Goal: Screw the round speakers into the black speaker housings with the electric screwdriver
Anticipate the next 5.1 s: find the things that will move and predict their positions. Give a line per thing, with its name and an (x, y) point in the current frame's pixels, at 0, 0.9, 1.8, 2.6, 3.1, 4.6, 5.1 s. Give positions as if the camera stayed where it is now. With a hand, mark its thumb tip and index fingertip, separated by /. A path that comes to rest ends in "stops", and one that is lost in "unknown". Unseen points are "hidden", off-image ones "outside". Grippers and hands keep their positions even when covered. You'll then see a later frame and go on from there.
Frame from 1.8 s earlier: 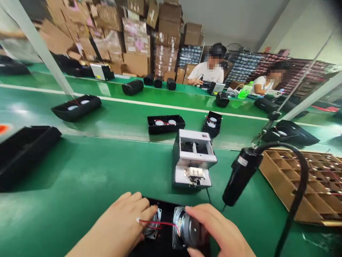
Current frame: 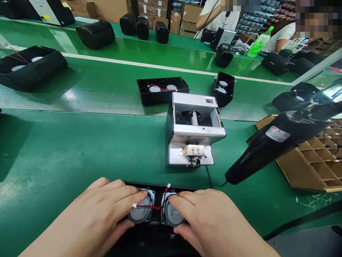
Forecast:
black electric screwdriver: (263, 149) (263, 149) (263, 149) (263, 149) (263, 149) (263, 149) (293, 161)
round silver speaker: (141, 207) (140, 213) (139, 218) (139, 213) (140, 213) hidden (136, 218)
round silver speaker: (174, 210) (173, 212) (174, 218) (174, 214) (175, 215) (173, 213) (173, 213)
left hand: (126, 211)/(148, 200) (126, 212)/(146, 203) (127, 211)/(143, 194) (127, 215)/(144, 199) (128, 215)/(144, 196) unknown
right hand: (178, 230)/(171, 211) (173, 229)/(169, 204) (179, 240)/(178, 215) (180, 238)/(177, 221) (176, 244)/(175, 222) (216, 205)/(222, 188) (282, 160)/(257, 140)

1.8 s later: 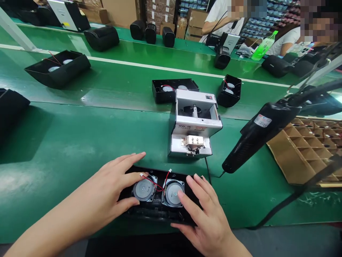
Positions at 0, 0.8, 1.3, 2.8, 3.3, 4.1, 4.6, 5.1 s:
black electric screwdriver: (254, 138) (254, 138) (254, 138) (254, 138) (276, 144) hidden hidden (244, 168)
right hand: (178, 217)/(177, 195) (179, 217)/(176, 202) (175, 221)/(175, 202) (211, 188)/(217, 172) (268, 144)/(250, 130) unknown

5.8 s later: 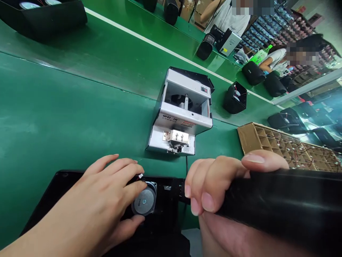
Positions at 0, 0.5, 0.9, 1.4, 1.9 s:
black electric screwdriver: (270, 201) hidden (246, 193) hidden hidden
black speaker housing: (115, 211) (114, 211) (115, 212) (120, 206) (120, 204)
round silver speaker: (144, 199) (143, 201) (141, 201) (137, 207) (139, 205)
left hand: (132, 201)/(145, 191) (135, 204)/(145, 194) (135, 206)/(144, 196) (138, 207)/(143, 197) (137, 208)/(144, 195)

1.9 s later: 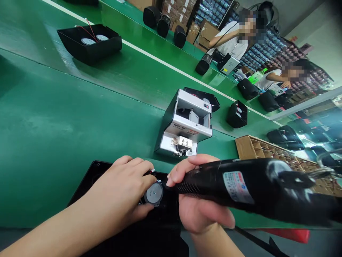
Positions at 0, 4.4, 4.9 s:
black electric screwdriver: (227, 184) (183, 173) (180, 175)
round silver speaker: (154, 192) (147, 196) (147, 196)
left hand: (145, 202)/(152, 190) (104, 232)/(110, 160) (105, 234)/(111, 160)
right hand: (238, 229)/(193, 161) (192, 158)/(180, 150) unknown

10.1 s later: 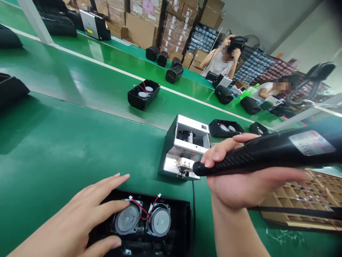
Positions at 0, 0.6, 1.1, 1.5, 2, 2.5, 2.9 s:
black electric screwdriver: (273, 152) (261, 151) (261, 157) (261, 157) (256, 155) (225, 179) (195, 202)
right hand: (337, 167)/(233, 139) (327, 156)/(231, 138) (330, 152)/(230, 140) (323, 156)/(229, 140) (313, 165)/(223, 133) unknown

